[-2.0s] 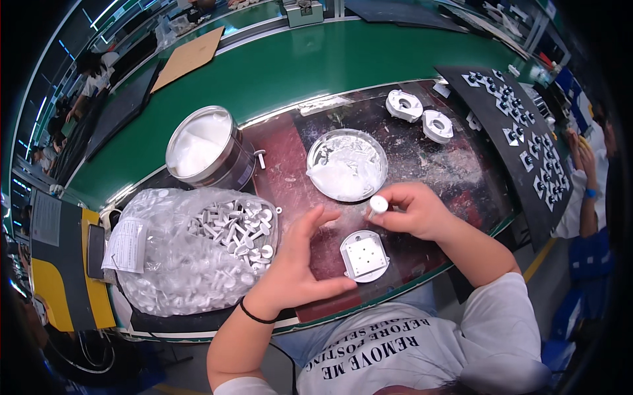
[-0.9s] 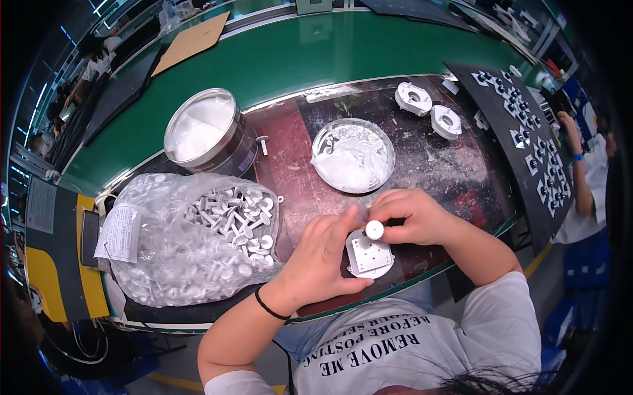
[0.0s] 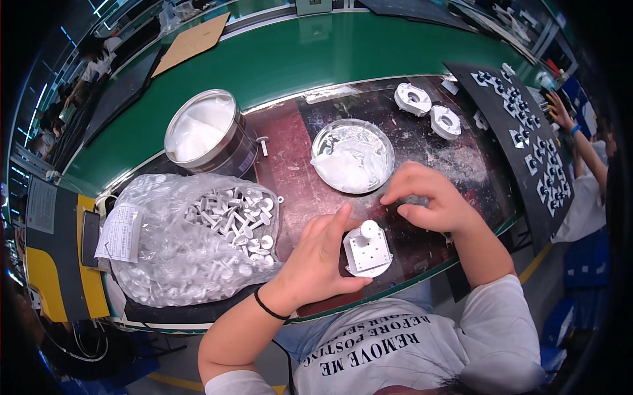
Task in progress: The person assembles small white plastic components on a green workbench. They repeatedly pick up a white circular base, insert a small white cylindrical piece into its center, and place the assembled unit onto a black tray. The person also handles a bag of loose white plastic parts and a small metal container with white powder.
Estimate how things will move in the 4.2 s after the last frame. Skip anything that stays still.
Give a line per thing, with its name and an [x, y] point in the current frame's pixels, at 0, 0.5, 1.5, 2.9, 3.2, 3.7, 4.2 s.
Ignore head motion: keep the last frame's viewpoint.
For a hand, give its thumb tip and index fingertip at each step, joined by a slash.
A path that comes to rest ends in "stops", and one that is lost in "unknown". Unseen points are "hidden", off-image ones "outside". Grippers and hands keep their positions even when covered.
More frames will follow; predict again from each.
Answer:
white round base with square plate: [367, 254] [368, 254] [341, 235] [265, 70] stops
white round-headed plastic pin: [369, 229] [367, 230] [333, 209] [266, 51] stops
white circular base: [412, 99] [412, 99] [412, 99] [407, 117] [373, 265] stops
white square plate with black cylinder: hidden hidden hidden hidden hidden [532, 142] [515, 138]
left hand: [361, 277]/[348, 200] [362, 277]/[349, 200] [351, 258]/[291, 193] [336, 243]/[329, 194] [325, 237]/[324, 198] [327, 247]/[330, 215] [333, 252]/[333, 205]
right hand: [402, 217]/[385, 209] [399, 229]/[377, 230] [365, 206]/[343, 201] [403, 140]/[397, 102] [387, 273]/[355, 234] [428, 211]/[423, 182] [509, 142]/[525, 138]

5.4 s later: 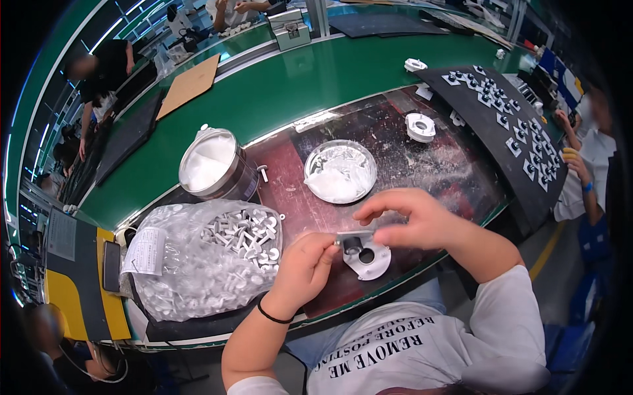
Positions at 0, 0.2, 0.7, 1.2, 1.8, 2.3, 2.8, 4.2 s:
white square plate with black cylinder: [353, 240] [363, 262] [368, 253] stops
left hand: [337, 248]/[338, 240] [345, 265]/[351, 255] [374, 290]/[350, 226] [371, 284]/[358, 222] [372, 286]/[357, 218] [329, 257]/[311, 219] [270, 239]/[266, 232] [314, 247]/[312, 229]
right hand: [369, 244]/[357, 219] [376, 268]/[358, 252] [390, 264]/[374, 248] [384, 272]/[371, 260] [382, 272]/[372, 260] [404, 260]/[393, 238] [408, 229]/[403, 221] [355, 244]/[343, 232]

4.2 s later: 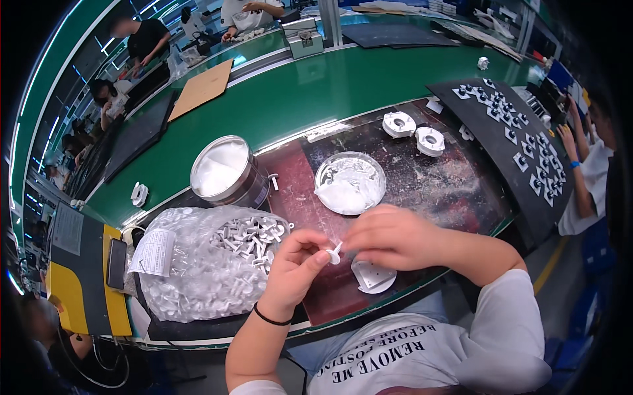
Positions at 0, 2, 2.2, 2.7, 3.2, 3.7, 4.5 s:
white round-headed plastic pin: [334, 254] [390, 180] [383, 192] [376, 216] [371, 246] [372, 250] [375, 253]
left hand: [321, 258]/[320, 240] [328, 258]/[333, 247] [327, 256]/[332, 245] [330, 257]/[334, 244] [370, 304]/[351, 229] [370, 300]/[354, 227] [371, 297]/[353, 225]
right hand: [362, 256]/[350, 244] [394, 182]/[388, 178] [392, 196]/[380, 199] [385, 219]/[369, 219] [373, 258]/[363, 250] [374, 261]/[365, 253] [379, 259]/[368, 254]

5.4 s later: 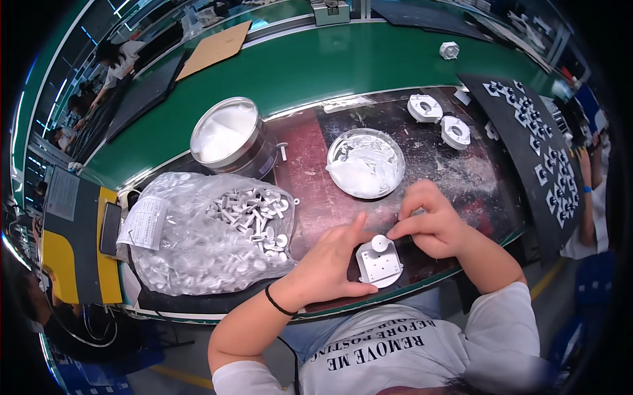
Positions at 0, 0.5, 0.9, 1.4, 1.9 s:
white circular base: [380, 265] [378, 263] [377, 262] [357, 189] [340, 79]
white square plate with black cylinder: [381, 263] [379, 261] [377, 259] [354, 177] [339, 69]
white round-headed plastic pin: [380, 243] [374, 246] [372, 242] [344, 159] [339, 61]
right hand: [415, 230]/[394, 234] [398, 245]/[383, 246] [403, 228]/[391, 217] [376, 167]/[364, 155] [354, 68]/[355, 73]

